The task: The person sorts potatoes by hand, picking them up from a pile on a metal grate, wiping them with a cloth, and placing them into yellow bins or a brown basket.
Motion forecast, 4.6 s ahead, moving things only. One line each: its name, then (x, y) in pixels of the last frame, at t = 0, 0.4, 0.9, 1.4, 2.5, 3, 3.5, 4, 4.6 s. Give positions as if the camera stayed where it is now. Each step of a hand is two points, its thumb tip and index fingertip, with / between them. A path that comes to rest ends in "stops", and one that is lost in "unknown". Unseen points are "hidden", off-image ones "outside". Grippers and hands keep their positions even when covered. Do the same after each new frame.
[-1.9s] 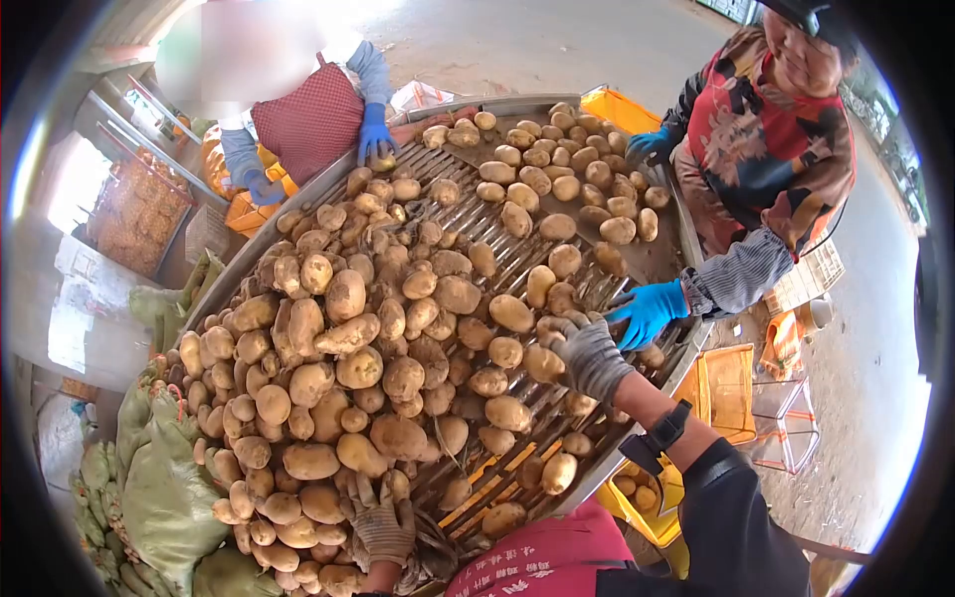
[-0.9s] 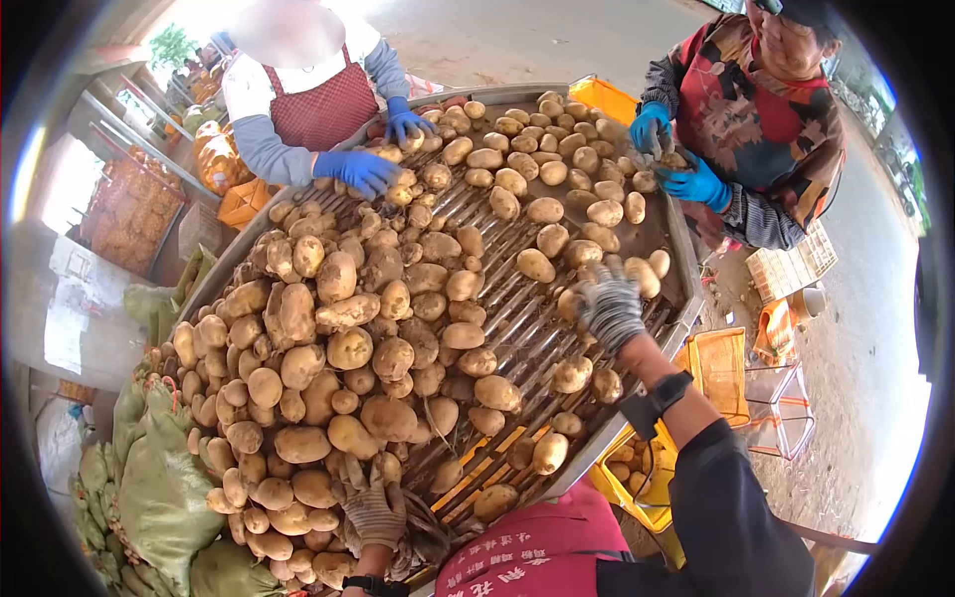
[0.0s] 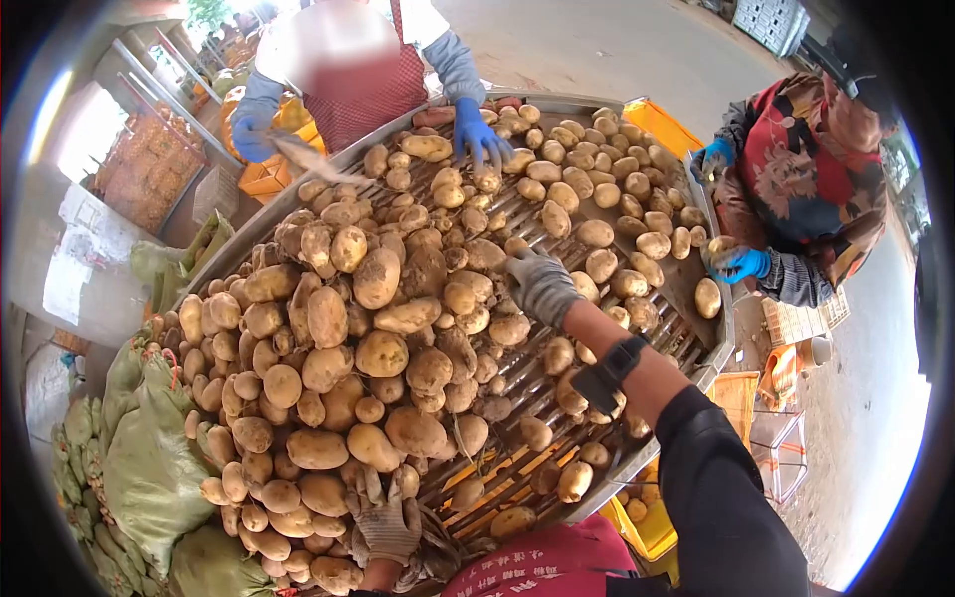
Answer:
handful of small potatoes: hidden hidden hidden hidden (574, 341) (687, 556) hidden hidden hidden
right hand: (505, 282)/(504, 271) (499, 242)/(495, 220) (496, 318)/(480, 258) (493, 310)/(493, 271) (570, 333)/(558, 325) (710, 541)/(696, 532) (714, 586)/(709, 583) (599, 472)/(608, 438) (543, 302)/(550, 262)

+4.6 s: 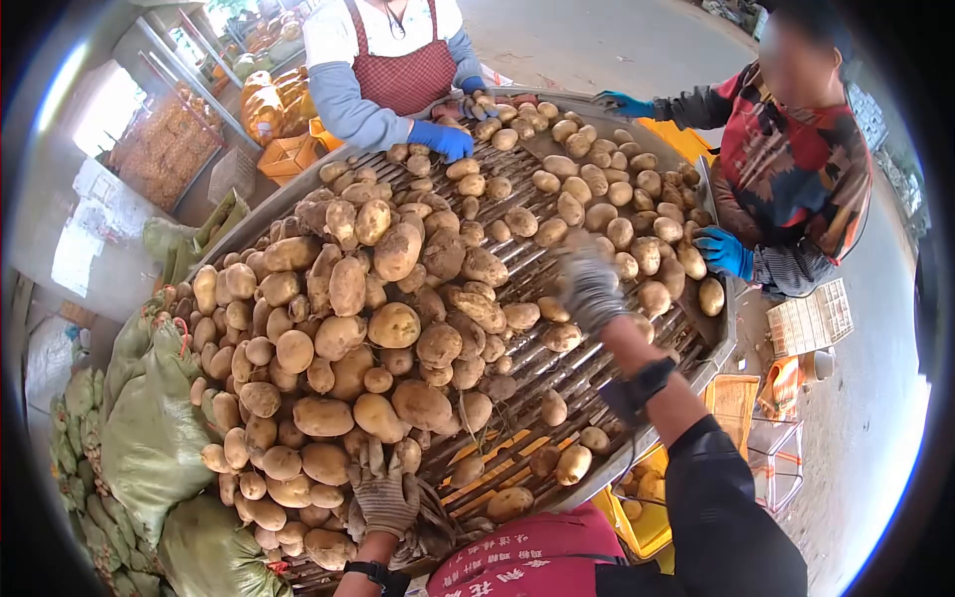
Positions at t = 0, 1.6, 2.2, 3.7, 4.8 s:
right hand: (551, 285)/(560, 248) (572, 471)/(580, 438) (596, 443)/(596, 417) (498, 369)/(494, 337) (689, 408)/(662, 399)

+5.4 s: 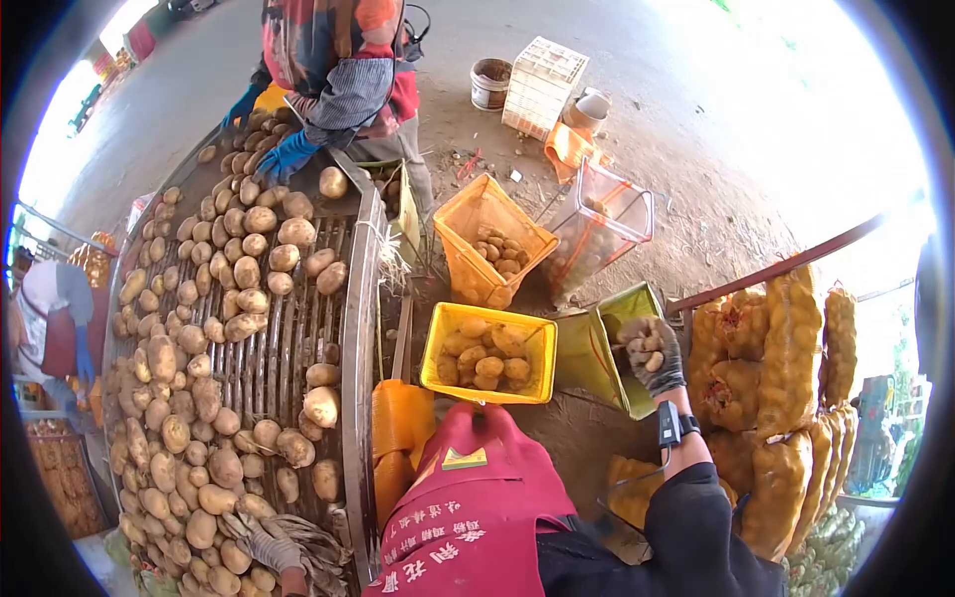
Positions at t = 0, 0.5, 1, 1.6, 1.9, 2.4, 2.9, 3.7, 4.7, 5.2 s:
dirty brown cloth: (310, 548) (310, 548) (310, 548) (310, 548) (310, 548) (310, 548) (306, 548) (288, 541) (317, 555) (299, 549)
pair of tan potatoes: hidden hidden hidden hidden (149, 364) (205, 385) (267, 485) (283, 576) (252, 573) (289, 497)
left hand: (265, 521)/(246, 512) (263, 520)/(235, 507) (264, 521)/(237, 508) (266, 521)/(241, 506) (268, 521)/(243, 507) (268, 522)/(243, 508) (261, 523)/(234, 511) (334, 567)/(295, 557) (330, 559)/(286, 559) (321, 561)/(287, 558)
right hand: (661, 318)/(646, 322) (654, 313)/(659, 317) (257, 423)/(240, 410) (218, 350)/(206, 328) (167, 386)/(138, 345) (202, 379)/(215, 385) (253, 467)/(261, 481) (303, 578)/(268, 568) (275, 588)/(247, 556) (317, 516)/(292, 487)

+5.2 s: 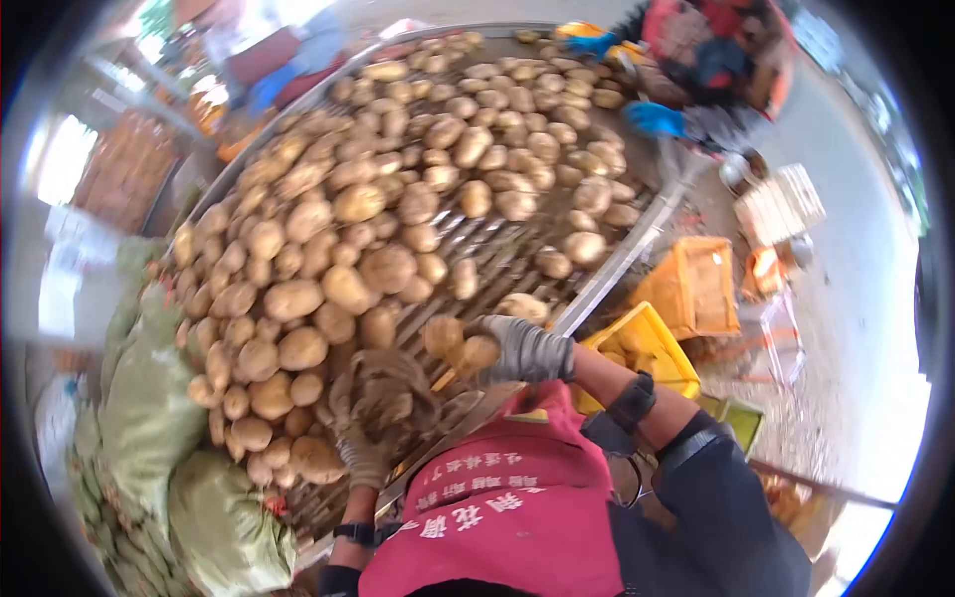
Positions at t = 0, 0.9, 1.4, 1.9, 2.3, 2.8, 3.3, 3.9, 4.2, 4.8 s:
dirty brown cloth: (385, 394) (411, 409) (407, 404) (407, 404) (407, 404) (407, 404) (407, 404) (407, 404) (402, 399) (380, 378)
large muddy potato: hidden hidden (509, 184) (473, 167) (449, 156) (474, 137) (598, 269) (661, 290) (630, 315) (367, 400)
long pale potato: hidden hidden hidden hidden hidden (503, 155) (643, 319) (672, 353) hidden hidden
left hand: (401, 421)/(368, 394) (397, 362)/(384, 328) (389, 361)/(374, 328) (391, 366)/(380, 335) (391, 366)/(382, 339) (393, 370)/(381, 342) (385, 362)/(372, 330) (384, 358)/(372, 325) (382, 360)/(363, 325) (402, 439)/(358, 415)
right hand: (475, 381)/(466, 338) (670, 303)/(677, 288) (585, 200)/(581, 168) (462, 160)/(426, 125) (458, 160)/(444, 129) (483, 118)/(459, 130) (657, 254)/(596, 254) (692, 295)/(664, 279) (652, 309)/(620, 289) (355, 443)/(334, 394)

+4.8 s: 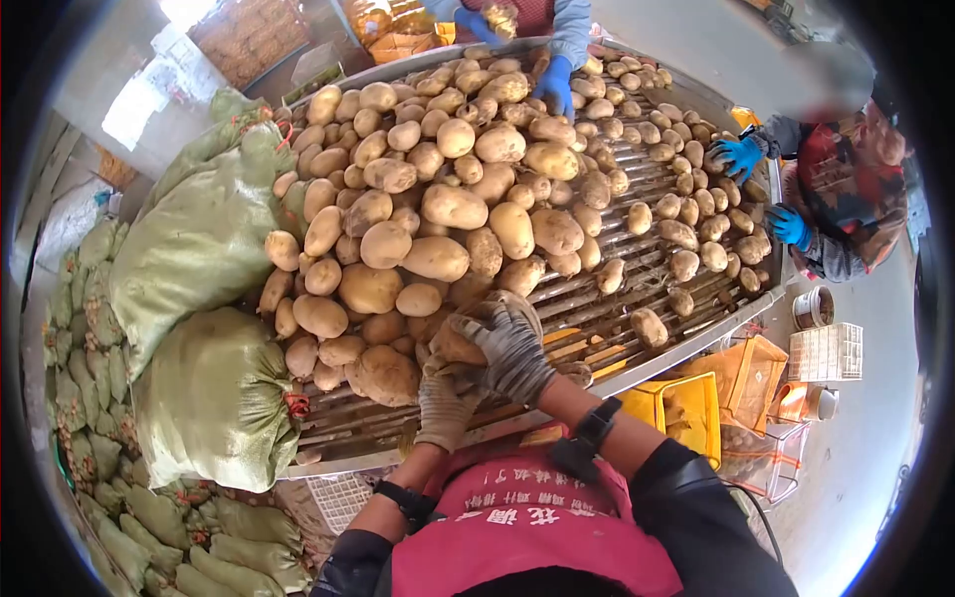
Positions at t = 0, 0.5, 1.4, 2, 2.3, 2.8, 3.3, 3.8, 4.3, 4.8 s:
dirty brown cloth: (492, 325) (486, 345) (487, 357) (497, 348) (532, 350) (503, 349) (501, 348) (500, 345) (505, 353) (512, 359)
large muddy potato: (463, 340) (556, 344) (471, 320) (668, 371) (695, 438) hidden hidden hidden hidden hidden
large smooth yellow potato: (551, 160) (551, 160) (551, 160) (551, 160) (551, 160) (551, 160) (551, 160) (562, 166) (677, 195) (745, 348)
round blemished potato: hidden hidden hidden hidden hidden hidden hidden (577, 131) (645, 181) (719, 346)
left hand: (490, 393)/(455, 350) (491, 386)/(469, 342) (486, 388)/(458, 343) (486, 386)/(468, 338) (535, 316)/(526, 269) (518, 321)/(517, 282) (522, 324)/(514, 289) (523, 321)/(516, 287) (519, 320)/(513, 285) (524, 312)/(523, 273)
right hand: (455, 376)/(461, 318) (566, 370)/(553, 324) (469, 354)/(483, 293) (683, 380)/(688, 351) (708, 433)/(723, 421) (669, 274)/(677, 236) (573, 178)/(558, 132) (581, 184)/(568, 143) (700, 202)/(654, 183) (771, 372)/(733, 327)

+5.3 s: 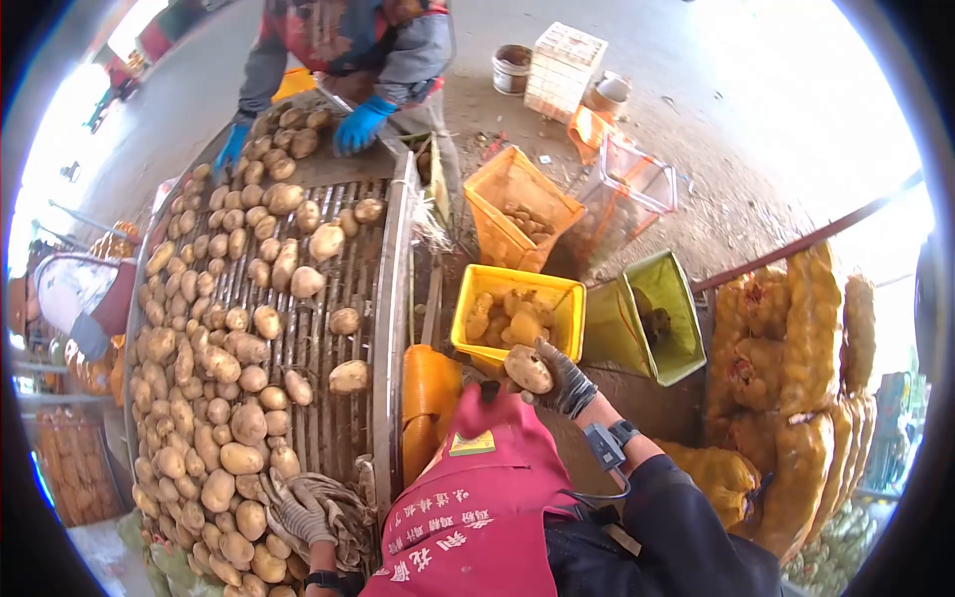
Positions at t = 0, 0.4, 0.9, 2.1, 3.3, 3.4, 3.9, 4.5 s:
dirty brown cloth: (334, 515) (334, 512) (331, 510) (314, 507) (291, 504) (291, 500) (335, 499) (319, 506)
round blemished potato: (528, 369) (680, 329) hidden hidden hidden hidden hidden hidden
mud-spotted oval potato: hidden hidden (226, 350) (217, 406) (318, 500) (322, 500) (332, 491) hidden
left hand: (432, 418)/(419, 406) (298, 487)/(271, 474) (300, 487)/(274, 475) (297, 492)/(274, 475) (300, 492)/(284, 486) (294, 491)/(294, 491) (306, 498)/(285, 491) (288, 502)/(269, 481)
right hand: (550, 330)/(512, 349) (693, 322)/(675, 320) (352, 387)/(330, 367) (210, 377)/(222, 406) (298, 481)/(309, 467) (332, 509)/(304, 485) (349, 496)/(322, 485) (340, 356)/(321, 337)

